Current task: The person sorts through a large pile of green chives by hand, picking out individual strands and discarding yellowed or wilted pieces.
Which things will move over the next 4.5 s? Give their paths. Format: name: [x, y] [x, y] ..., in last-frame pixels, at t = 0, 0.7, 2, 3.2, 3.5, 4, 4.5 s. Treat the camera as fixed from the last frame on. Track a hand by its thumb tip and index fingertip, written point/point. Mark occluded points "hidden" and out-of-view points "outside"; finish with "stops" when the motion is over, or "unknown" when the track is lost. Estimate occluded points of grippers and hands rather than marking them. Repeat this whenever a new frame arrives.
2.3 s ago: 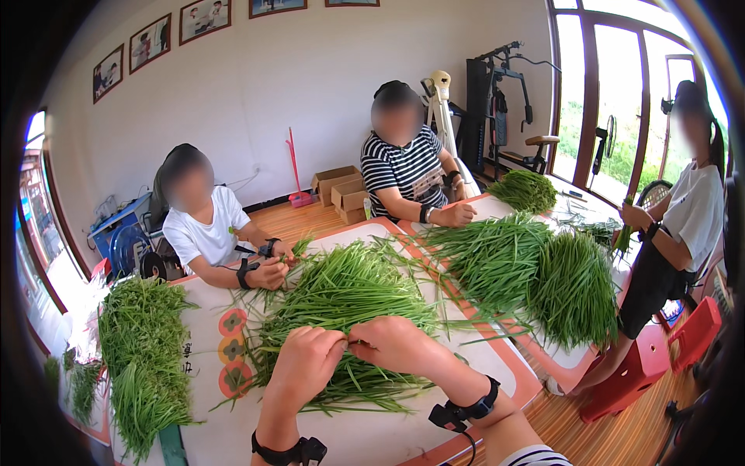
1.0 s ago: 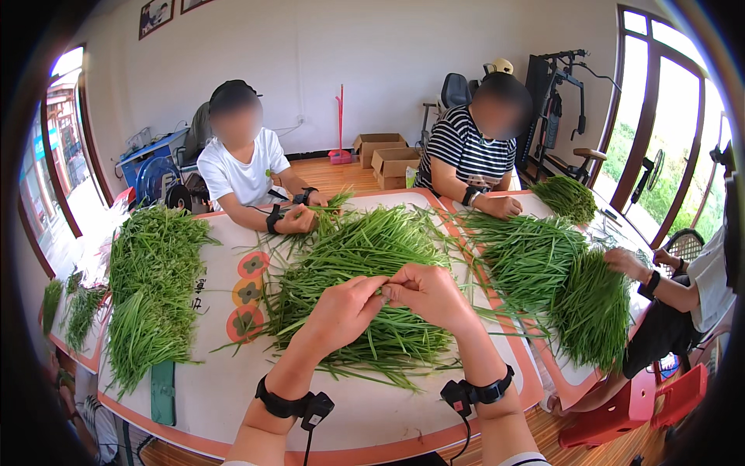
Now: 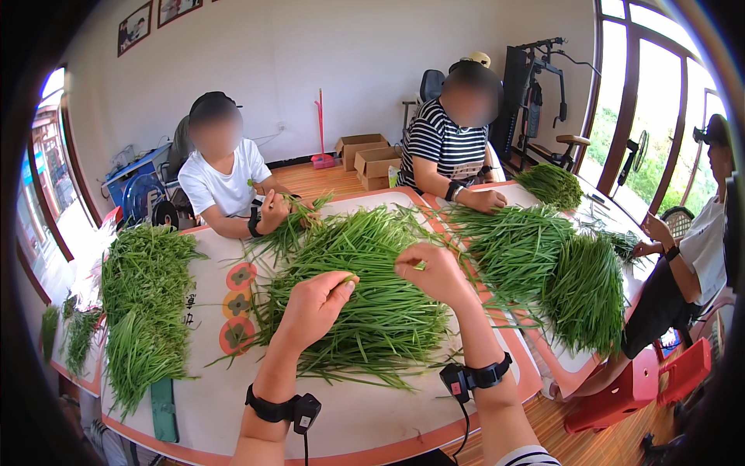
bunch of green chives: [349, 283] [336, 276] [327, 284] [359, 288] [356, 283] [327, 271] [319, 268]
left hand: [349, 283]/[352, 279] [341, 275]/[345, 273] [333, 266]/[342, 273] [363, 288]/[365, 287] [359, 284]/[364, 286] [330, 271]/[338, 276] [324, 267]/[333, 274]
right hand: [400, 276]/[403, 271] [380, 276]/[382, 267] [382, 272]/[383, 273] [373, 297]/[377, 294] [372, 288]/[378, 286] [364, 302]/[368, 295] [374, 275]/[377, 272]

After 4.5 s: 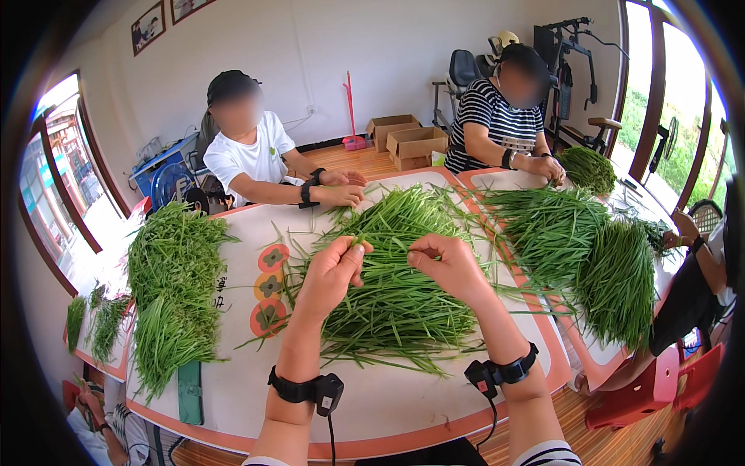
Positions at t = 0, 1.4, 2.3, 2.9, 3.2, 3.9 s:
bunch of green chives: [355, 248] [314, 232] [394, 259] [397, 267] [394, 278] [393, 264]
left hand: [361, 247]/[369, 254] [313, 230]/[315, 224] [397, 263]/[406, 252] [397, 266]/[407, 261] [399, 264]/[412, 258] [395, 267]/[406, 261]
right hand: [412, 255]/[414, 252] [425, 277]/[426, 271] [413, 263]/[414, 257] [417, 259]/[415, 255] [416, 266]/[410, 261] [440, 266]/[449, 267]

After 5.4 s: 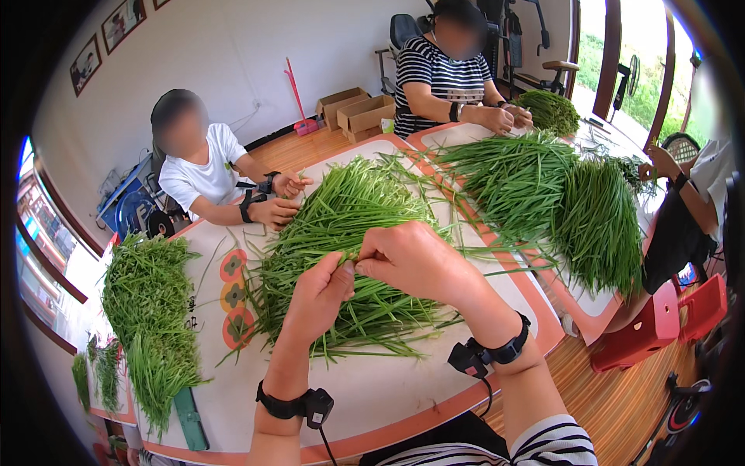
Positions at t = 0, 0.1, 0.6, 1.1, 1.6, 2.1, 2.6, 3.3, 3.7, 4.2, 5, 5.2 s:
bunch of green chives: [347, 262] [344, 265] [337, 297] [307, 277] [311, 253] [337, 258] [313, 257] [318, 283] [324, 259] [306, 255] [303, 250] [299, 249]
left hand: [349, 264]/[355, 273] [348, 262]/[355, 273] [344, 260]/[358, 272] [307, 245]/[323, 247] [319, 252]/[331, 249] [347, 259]/[355, 260] [324, 257]/[337, 259] [321, 248]/[338, 254] [330, 254]/[340, 252] [310, 250]/[324, 251] [309, 249]/[317, 249] [297, 244]/[308, 247]
right hand: [366, 265]/[374, 256] [367, 261]/[375, 254] [348, 266]/[361, 257] [413, 236]/[408, 232] [388, 234]/[385, 225] [371, 242]/[371, 232] [374, 224]/[358, 218] [352, 237]/[352, 230] [352, 257]/[344, 251] [368, 252]/[372, 246] [354, 287]/[367, 279] [356, 309]/[368, 301]

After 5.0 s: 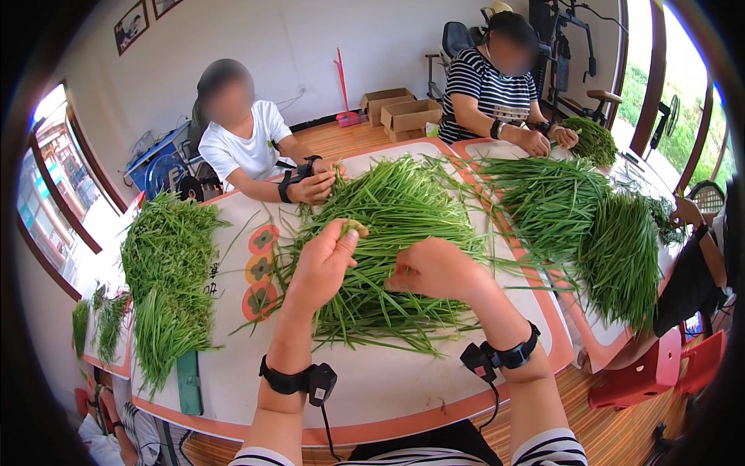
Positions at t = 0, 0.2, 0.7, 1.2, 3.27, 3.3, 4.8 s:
bunch of green chives: [348, 233] [344, 231] [374, 255] [336, 237] [343, 231] [343, 230] [316, 229]
left hand: [355, 233]/[361, 235] [344, 225]/[352, 230] [374, 259]/[372, 259] [340, 235]/[343, 242] [349, 228]/[360, 225] [349, 228]/[360, 225] [322, 226]/[324, 227]
right hand: [390, 276]/[403, 271] [386, 299]/[398, 294] [388, 272]/[398, 265] [420, 252]/[419, 248] [393, 256]/[395, 248] [393, 253]/[395, 246] [396, 273]/[405, 268]

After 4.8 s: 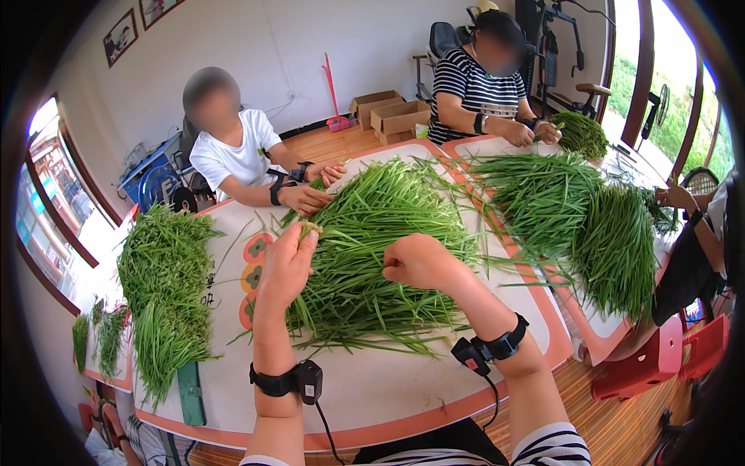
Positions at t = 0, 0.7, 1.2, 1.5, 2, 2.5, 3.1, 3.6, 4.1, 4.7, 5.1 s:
bunch of green chives: [307, 236] [361, 248] [365, 250] [369, 252] [370, 256] [359, 250] [358, 250] [355, 247] [352, 275] [343, 263] [347, 259]
left hand: [313, 233]/[315, 233] [366, 242]/[368, 235] [370, 248]/[366, 249] [374, 251]/[373, 252] [378, 258]/[380, 254] [368, 249]/[378, 248] [369, 248]/[379, 242] [367, 244]/[377, 250] [361, 237]/[374, 242] stops
right hand: [389, 276]/[398, 270] [394, 271]/[394, 265] [391, 261]/[397, 256] [393, 256]/[399, 253] [406, 241]/[418, 241] [441, 235]/[448, 235] [444, 248]/[446, 241] [400, 239]/[403, 234] [376, 242]/[381, 232] [410, 244]/[426, 244] [390, 236]/[396, 233]

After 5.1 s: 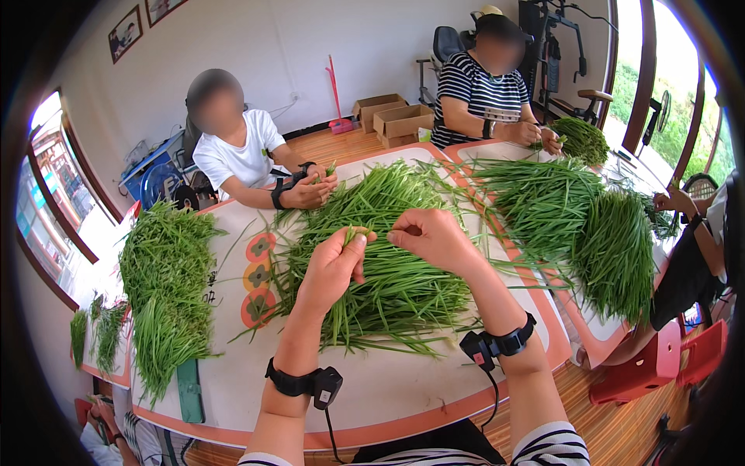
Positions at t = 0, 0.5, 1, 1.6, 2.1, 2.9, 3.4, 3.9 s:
bunch of green chives: [352, 259] [356, 266] [348, 259] [358, 276] [356, 278] [354, 273] [364, 269] [273, 292]
left hand: [362, 237]/[374, 238] [368, 236]/[379, 233] [356, 229]/[367, 233] [375, 240]/[382, 250] [373, 241]/[380, 248] [347, 226]/[360, 226] [366, 232]/[377, 234] [257, 255]/[277, 260]
right hand: [394, 236]/[400, 234] [380, 254]/[385, 253] [379, 254]/[389, 251] [373, 237]/[368, 230] [366, 245]/[366, 224] [346, 275]/[346, 262] [354, 264]/[355, 276] [363, 286]/[362, 267]

